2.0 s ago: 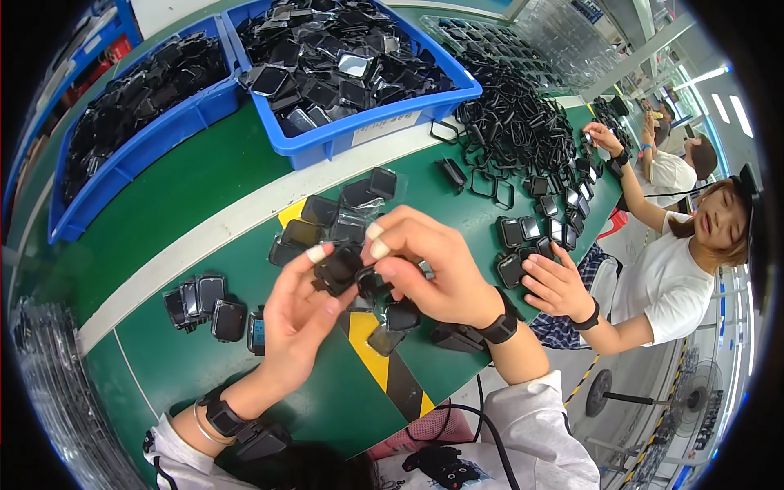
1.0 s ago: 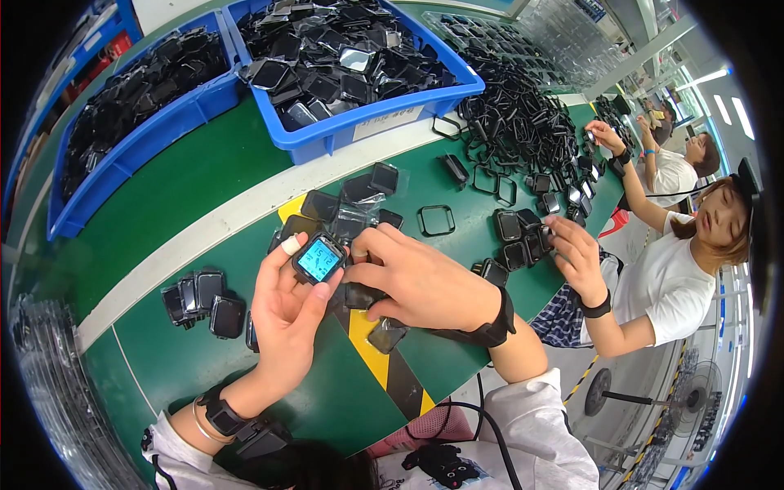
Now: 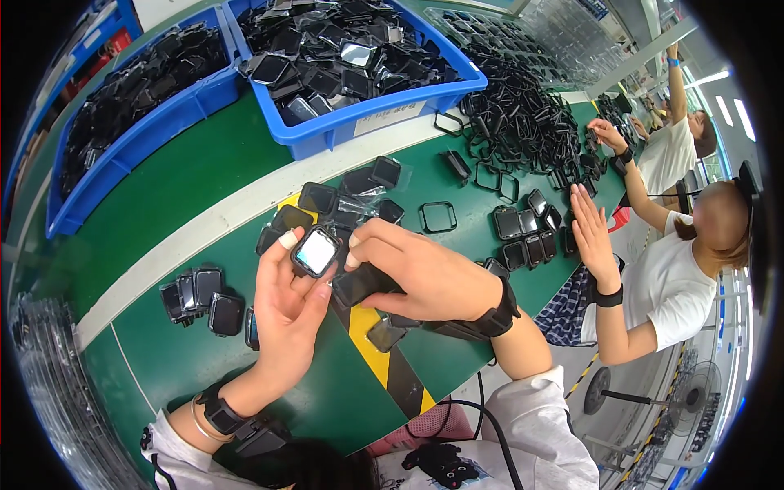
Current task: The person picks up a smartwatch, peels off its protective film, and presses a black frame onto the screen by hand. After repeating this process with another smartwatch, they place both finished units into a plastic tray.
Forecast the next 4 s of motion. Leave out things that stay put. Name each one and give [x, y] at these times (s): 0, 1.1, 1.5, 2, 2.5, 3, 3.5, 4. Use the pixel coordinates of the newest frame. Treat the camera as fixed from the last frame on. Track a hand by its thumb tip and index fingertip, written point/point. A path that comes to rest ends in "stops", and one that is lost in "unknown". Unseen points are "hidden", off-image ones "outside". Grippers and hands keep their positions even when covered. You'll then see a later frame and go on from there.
black square smartwatch: [316, 252] [349, 283] [348, 284] [343, 285] [340, 294] [350, 286] [350, 295] [325, 293]
left hand: [326, 286]/[297, 227] [353, 308]/[344, 252] [350, 306]/[340, 258] [339, 298]/[329, 267] [330, 301]/[325, 285] [344, 294]/[332, 266] [346, 307]/[315, 285] [318, 298]/[304, 270]
right hand: [372, 303]/[351, 265] [363, 283]/[365, 261] [357, 292]/[354, 261] [358, 297]/[356, 267] [354, 308]/[356, 282] [357, 300]/[356, 266] [356, 306]/[355, 287] [379, 274]/[382, 252]

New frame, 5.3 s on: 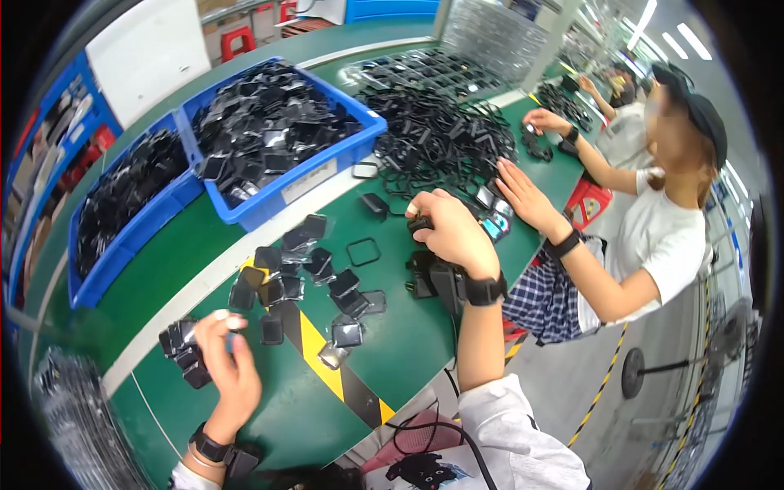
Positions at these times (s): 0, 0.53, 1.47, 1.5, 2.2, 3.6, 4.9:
black square smartwatch: [420, 225] [293, 305] [305, 306] [297, 306] [294, 304] [309, 306] [302, 317]
left hand: [239, 339]/[242, 323] [309, 328]/[281, 286] [304, 326]/[298, 289] [299, 322]/[294, 287] [291, 317]/[286, 284] [313, 331]/[298, 290] [306, 332]/[293, 305]
right hand: [413, 239]/[409, 215] [343, 291]/[336, 267] [337, 313]/[307, 282] [342, 306]/[315, 274] [351, 305]/[347, 285] [326, 315]/[313, 296] [315, 323]/[308, 297]

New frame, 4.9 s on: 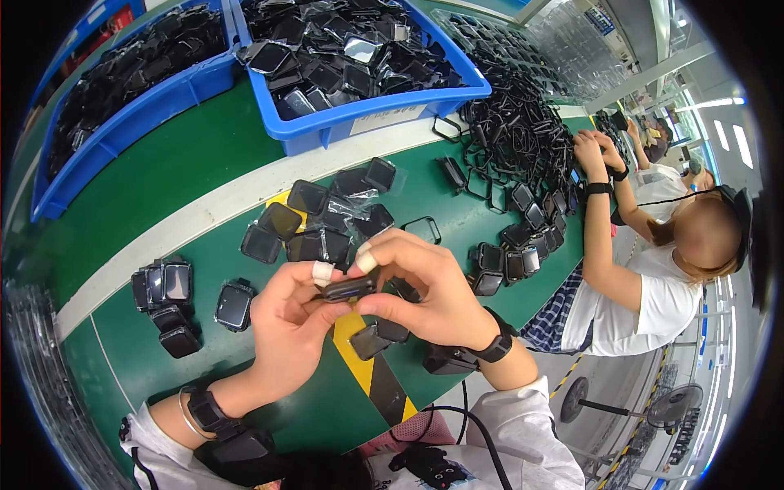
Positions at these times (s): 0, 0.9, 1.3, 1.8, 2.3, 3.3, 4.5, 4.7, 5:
black square smartwatch: [347, 289] [344, 295] [327, 308] [264, 332] stops
black square smartwatch: [452, 173] [452, 173] [452, 173] [451, 177] [433, 191] [311, 300] [234, 297] stops
left hand: [342, 306]/[335, 269] [341, 302]/[335, 289] [326, 304]/[327, 284] [270, 333]/[274, 319] [265, 324]/[282, 320] [384, 386]/[386, 380] [383, 389]/[377, 385] [379, 394]/[376, 391] [218, 294]/[201, 252]
right hand: [361, 301]/[367, 268] [352, 315]/[360, 284] [393, 254]/[400, 220] [452, 196]/[461, 172] [445, 209]/[448, 183] [332, 322]/[316, 295] [291, 314]/[270, 291] [291, 314]/[269, 291] [291, 329]/[266, 296]

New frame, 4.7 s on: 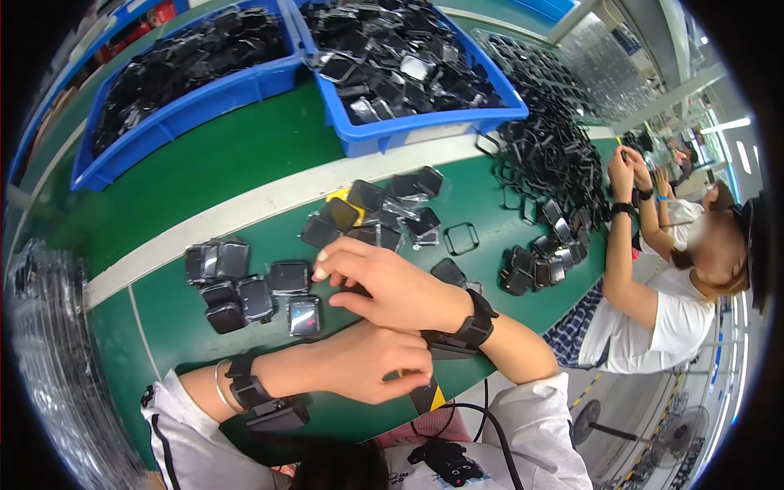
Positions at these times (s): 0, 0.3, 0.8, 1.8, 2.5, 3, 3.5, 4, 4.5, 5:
black square smartwatch: [289, 278] [289, 278] [316, 283] [301, 282] [305, 276] [307, 276] [292, 258] hidden hidden hidden
bunch of black smartwatches: [218, 279] [218, 279] [242, 276] [235, 280] [235, 281] [234, 277] [235, 262] [233, 266] [230, 268] [240, 276]
left hand: [415, 380]/[412, 376] [280, 273]/[271, 233] [253, 280]/[238, 247] [242, 286]/[235, 259] [243, 288]/[234, 261] [238, 285]/[232, 256] [241, 275]/[228, 248] [239, 275]/[226, 248] [238, 275]/[226, 248] [248, 284]/[236, 257]
right hand: [343, 299]/[326, 276] [341, 313]/[324, 280] [337, 339]/[309, 302] [324, 337]/[298, 309] [321, 323]/[304, 300] [320, 319]/[310, 302] [304, 306]/[294, 293] [307, 337]/[284, 346] [317, 343]/[293, 347] [293, 338]/[275, 343]

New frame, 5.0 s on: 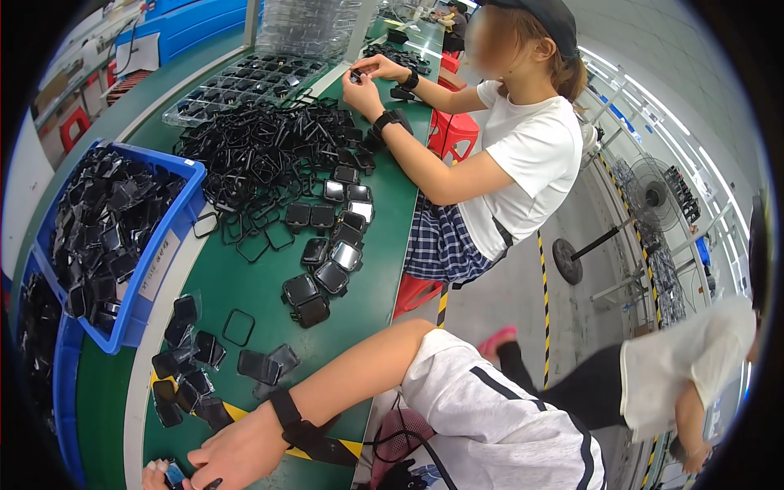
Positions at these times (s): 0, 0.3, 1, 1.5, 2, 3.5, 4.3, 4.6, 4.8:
bunch of black smartwatches: [175, 474] [179, 473] [186, 470] [186, 471] [192, 469] outside hidden hidden hidden
left hand: [181, 476]/[159, 467] [186, 477]/[164, 467] [185, 476]/[170, 462] [185, 478]/[168, 461] [206, 478]/[172, 458] outside unknown
right hand: [236, 484]/outside outside outside outside outside/[236, 485] [258, 481]/outside unknown

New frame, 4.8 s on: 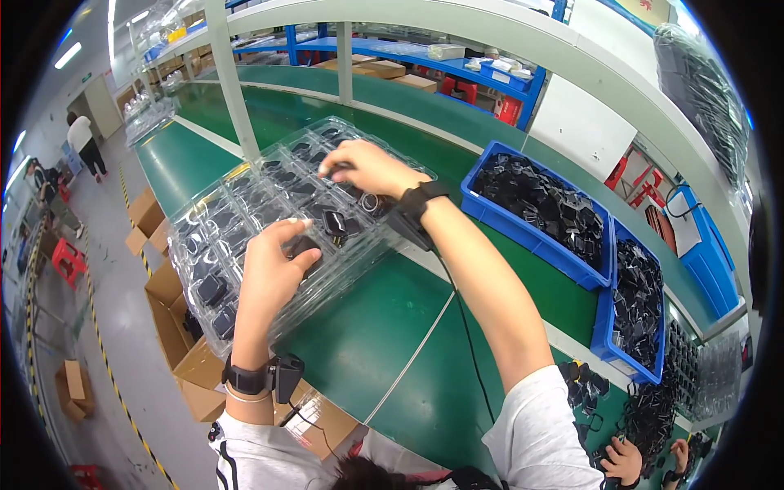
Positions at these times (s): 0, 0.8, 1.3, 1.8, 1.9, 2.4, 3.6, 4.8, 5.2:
left hand: [313, 256]/[304, 221] [253, 219]/[236, 215] [252, 209]/[243, 211] outside outside [621, 384]/[606, 365] outside outside outside
right hand: [338, 185]/[322, 174] [355, 186]/[341, 173] [334, 234]/[318, 225] [330, 230]/[339, 211] [332, 237]/[345, 217] [528, 437]/[537, 416] outside outside outside

